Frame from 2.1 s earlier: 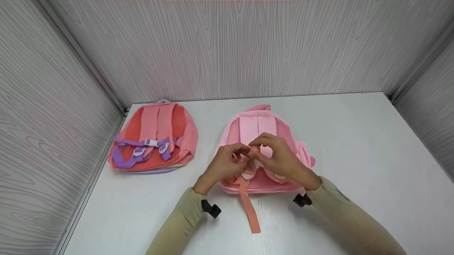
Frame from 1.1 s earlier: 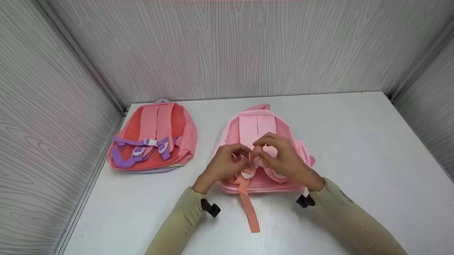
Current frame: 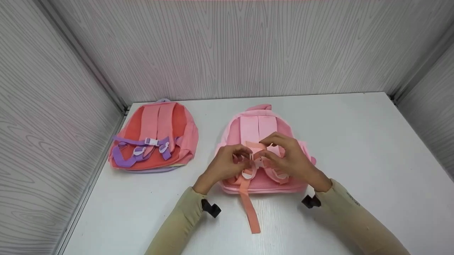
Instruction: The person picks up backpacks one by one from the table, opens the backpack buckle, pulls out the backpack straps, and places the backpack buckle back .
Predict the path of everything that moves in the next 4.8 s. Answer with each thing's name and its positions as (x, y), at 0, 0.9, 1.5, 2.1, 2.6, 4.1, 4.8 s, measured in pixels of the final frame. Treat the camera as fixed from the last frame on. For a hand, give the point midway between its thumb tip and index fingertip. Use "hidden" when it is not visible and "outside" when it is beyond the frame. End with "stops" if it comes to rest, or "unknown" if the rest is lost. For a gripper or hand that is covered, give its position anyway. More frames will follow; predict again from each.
left hand: (248, 155) (249, 155) (251, 153) (261, 155) (267, 155) (290, 157) (294, 156)
right hand: (256, 148) (277, 142) (287, 142) (292, 146) (296, 149) (299, 151) (301, 153)

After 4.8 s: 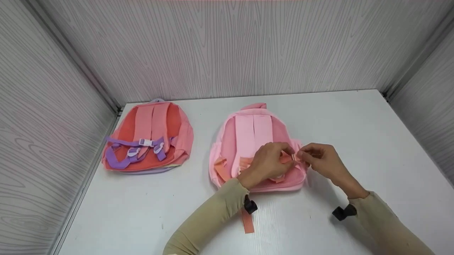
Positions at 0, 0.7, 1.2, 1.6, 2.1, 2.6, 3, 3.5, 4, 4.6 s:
light pink backpack with orange straps: (257, 150) (257, 150) (257, 150) (257, 150) (257, 150) (257, 150) (258, 150) (257, 150) (258, 150) (266, 149)
left hand: (289, 155) (288, 156) (276, 150) (255, 148) (225, 147) (211, 156) (210, 163) (213, 167) (215, 168) (224, 167)
right hand: (296, 152) (294, 152) (298, 148) (300, 151) (300, 158) (301, 160) (301, 161) (298, 162) (298, 162) (307, 161)

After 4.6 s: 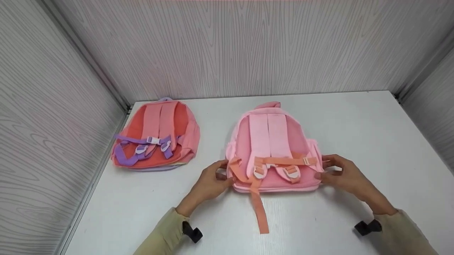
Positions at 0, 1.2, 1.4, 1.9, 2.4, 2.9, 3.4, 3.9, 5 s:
light pink backpack with orange straps: (272, 149) (300, 138) (306, 136) (322, 131) (334, 127) (345, 125) (355, 124) stops
left hand: (230, 167) (263, 155) (270, 153) (287, 149) (299, 145) (309, 144) (318, 142) (319, 136) (289, 131)
right hand: (314, 163) (341, 156) (348, 153) (366, 148) (381, 145) (394, 145) (405, 145) (408, 143) (355, 125)

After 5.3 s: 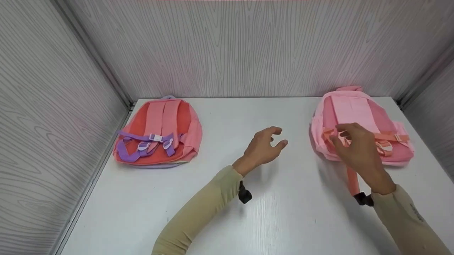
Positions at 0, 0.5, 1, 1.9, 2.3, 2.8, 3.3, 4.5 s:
coral backpack with purple straps: (160, 133) (160, 133) (160, 133) (160, 133) (160, 133) (160, 133) (160, 132) (173, 137)
left hand: (281, 132) (247, 131) (210, 126) (143, 125) (122, 127) (113, 133) (115, 140) (131, 146)
right hand: (328, 129) (290, 133) (261, 132) (216, 141) (202, 144) (196, 142) (191, 142) (200, 147)

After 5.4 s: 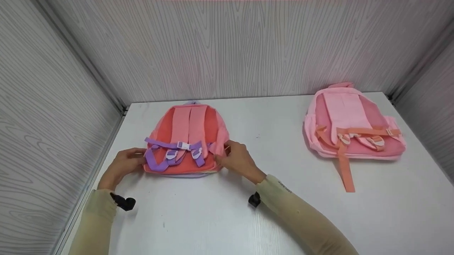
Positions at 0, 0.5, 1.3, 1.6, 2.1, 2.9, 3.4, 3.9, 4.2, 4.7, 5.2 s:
coral backpack with purple straps: (187, 140) (203, 140) (226, 140) (234, 140) (248, 141) (255, 141) stops
left hand: (146, 151) (162, 150) (185, 152) (194, 152) (206, 152) (213, 151) (209, 139) (222, 134) (232, 133) (247, 137) (249, 142)
right hand: (214, 150) (231, 153) (258, 153) (268, 152) (281, 153) (289, 152) (289, 140) (273, 138) (263, 137) (253, 141) (252, 145)

